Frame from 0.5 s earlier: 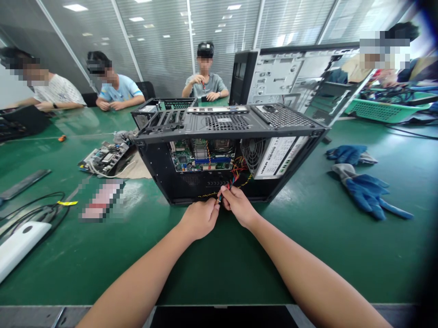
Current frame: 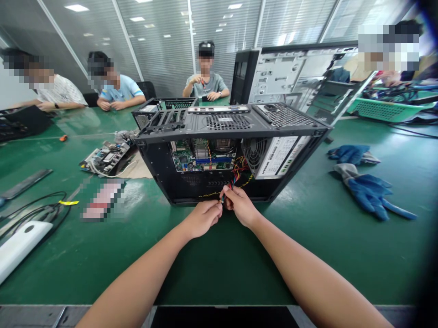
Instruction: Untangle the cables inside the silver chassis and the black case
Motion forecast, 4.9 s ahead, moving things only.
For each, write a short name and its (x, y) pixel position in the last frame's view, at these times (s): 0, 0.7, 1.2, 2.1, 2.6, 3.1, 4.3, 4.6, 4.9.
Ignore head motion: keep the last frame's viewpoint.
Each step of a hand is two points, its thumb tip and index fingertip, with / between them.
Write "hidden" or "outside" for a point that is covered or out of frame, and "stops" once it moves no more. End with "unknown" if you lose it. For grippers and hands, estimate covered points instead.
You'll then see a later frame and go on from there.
left hand: (222, 204)/(218, 217) (219, 206)/(217, 213) (217, 206)/(214, 209) (220, 204)/(216, 216) (219, 207)/(215, 211) (225, 206)/(218, 217) stops

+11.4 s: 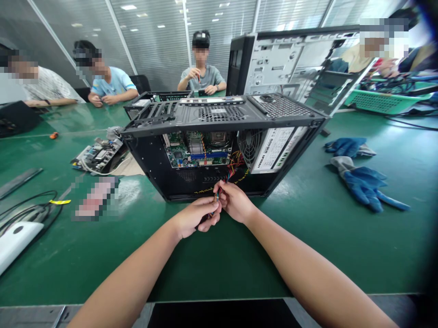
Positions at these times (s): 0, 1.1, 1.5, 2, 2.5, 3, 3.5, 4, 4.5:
left hand: (221, 202)/(217, 211) (216, 201)/(213, 211) (214, 201)/(213, 208) (216, 201)/(213, 211) (213, 201)/(211, 204) (217, 201)/(213, 211) stops

